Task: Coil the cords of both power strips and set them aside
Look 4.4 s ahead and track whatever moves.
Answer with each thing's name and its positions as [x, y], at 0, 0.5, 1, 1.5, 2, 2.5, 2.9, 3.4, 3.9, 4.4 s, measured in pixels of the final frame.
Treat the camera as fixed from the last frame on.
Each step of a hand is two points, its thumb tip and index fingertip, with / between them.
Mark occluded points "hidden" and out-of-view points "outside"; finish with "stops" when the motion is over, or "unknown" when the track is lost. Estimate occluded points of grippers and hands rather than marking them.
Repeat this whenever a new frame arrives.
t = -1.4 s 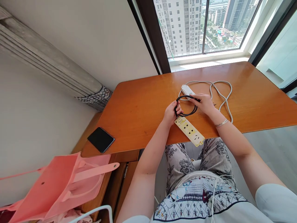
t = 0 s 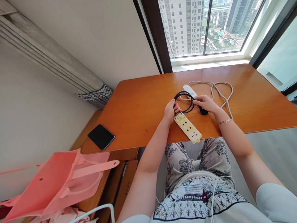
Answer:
left hand: [176, 97]/[179, 101] [174, 95]/[175, 104] [174, 94]/[174, 104] [181, 96]/[181, 105] [173, 94]/[175, 104] [168, 95]/[171, 102] [175, 96]/[176, 103] [162, 94]/[172, 103] [185, 110]/[183, 107] [184, 106]/[184, 110]
right hand: [191, 102]/[196, 106] [191, 101]/[192, 100] [192, 103]/[191, 100] [191, 96]/[194, 95] [192, 95]/[194, 95] [189, 99]/[186, 102] [190, 97]/[188, 100] [185, 114]/[181, 112] [195, 128]/[188, 126] [197, 123]/[191, 120]

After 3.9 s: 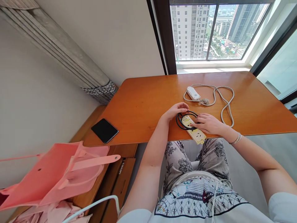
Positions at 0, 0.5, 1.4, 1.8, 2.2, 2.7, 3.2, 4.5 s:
yellow power strip with black cord: [193, 129] [193, 129] [200, 125] [198, 124] [205, 127] [207, 127] [207, 126] [210, 132]
left hand: [188, 109]/[187, 107] [188, 106]/[187, 110] [193, 124]/[190, 101] [198, 130]/[184, 107] [203, 144]/[190, 115] [197, 126]/[197, 116] [195, 127]/[200, 117] [200, 137]/[202, 126]
right hand: [197, 127]/[190, 126] [199, 123]/[193, 120] [207, 107]/[205, 106] [204, 113]/[201, 113] [212, 125]/[209, 124] [214, 130]/[217, 125] [210, 133]/[215, 127] [209, 141]/[208, 139]

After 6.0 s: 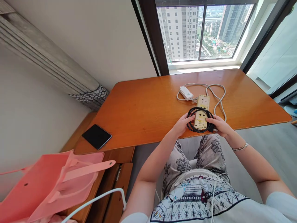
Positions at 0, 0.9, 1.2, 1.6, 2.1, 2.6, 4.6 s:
yellow power strip with black cord: [202, 113] [201, 115] [202, 115] [203, 113] [234, 76] [227, 80] [228, 82]
left hand: [196, 116]/[197, 114] [191, 121]/[195, 110] [197, 125]/[194, 111] [199, 126]/[196, 115] [184, 114]/[184, 112] [187, 119]/[189, 119] [187, 120]/[188, 119]
right hand: [204, 119]/[201, 118] [202, 118]/[200, 115] [201, 118]/[200, 114] [203, 117]/[201, 113] [226, 88]/[234, 80] [229, 84]/[231, 81] [230, 87]/[229, 81]

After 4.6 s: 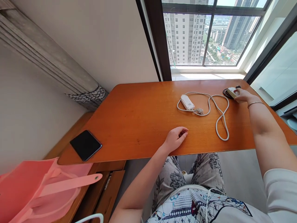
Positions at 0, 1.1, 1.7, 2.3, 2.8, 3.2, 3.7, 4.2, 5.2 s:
yellow power strip with black cord: [233, 93] [239, 90] stops
white power strip with white cord: [187, 102] [187, 102] [187, 102] [187, 102] [187, 102] [175, 105] [173, 107] [173, 103] [157, 105]
left hand: [187, 133]/[188, 132] [187, 133]/[188, 132] [187, 133]/[189, 132] [187, 132]/[189, 131] [186, 132]/[188, 129] [185, 131]/[185, 122] [186, 132]/[188, 127] [171, 115]/[175, 110] [107, 80]/[106, 77]
right hand: [234, 98]/[234, 92] [225, 93]/[228, 94] [229, 97]/[227, 95] [230, 102]/[228, 100] [214, 122]/[209, 114] [211, 134]/[201, 134] [214, 124]/[210, 118] [207, 128]/[203, 121] [243, 93]/[242, 92]

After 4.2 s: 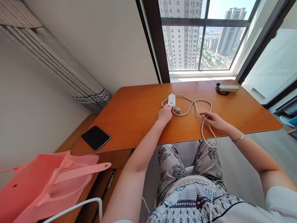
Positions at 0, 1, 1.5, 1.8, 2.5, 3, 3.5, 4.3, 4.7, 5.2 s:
white power strip with white cord: [172, 100] [158, 101] [158, 101] [159, 102] [159, 99] [158, 102] [159, 102] [159, 102] [158, 100] [160, 103]
left hand: [170, 111]/[173, 108] [117, 79]/[116, 76] [110, 86]/[128, 84] [121, 77]/[140, 82] [138, 88]/[147, 96] [59, 85]/[82, 88] [182, 112]/[181, 111] [179, 108]/[183, 111] [147, 96]/[158, 101] [156, 92]/[157, 97]
right hand: [202, 119]/[199, 115] [231, 88]/[230, 87] [214, 111]/[211, 107] [197, 117]/[196, 104] [186, 123]/[184, 109] [190, 119]/[190, 119] [193, 118]/[188, 117] [188, 117]/[187, 112] [199, 119]/[195, 115] [191, 130]/[192, 130]

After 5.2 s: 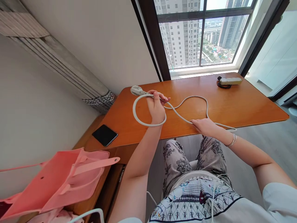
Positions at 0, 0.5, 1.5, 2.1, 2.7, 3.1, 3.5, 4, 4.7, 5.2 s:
left hand: [155, 88]/[156, 93] [172, 98]/[170, 98] unknown
right hand: [193, 125]/[194, 125] [189, 129]/[189, 131] [182, 118]/[177, 111] [176, 124]/[170, 111] [193, 112]/[189, 109] [202, 107]/[199, 106] [211, 107]/[209, 109] [183, 123]/[179, 114] [185, 123]/[185, 123] [202, 109]/[200, 106]

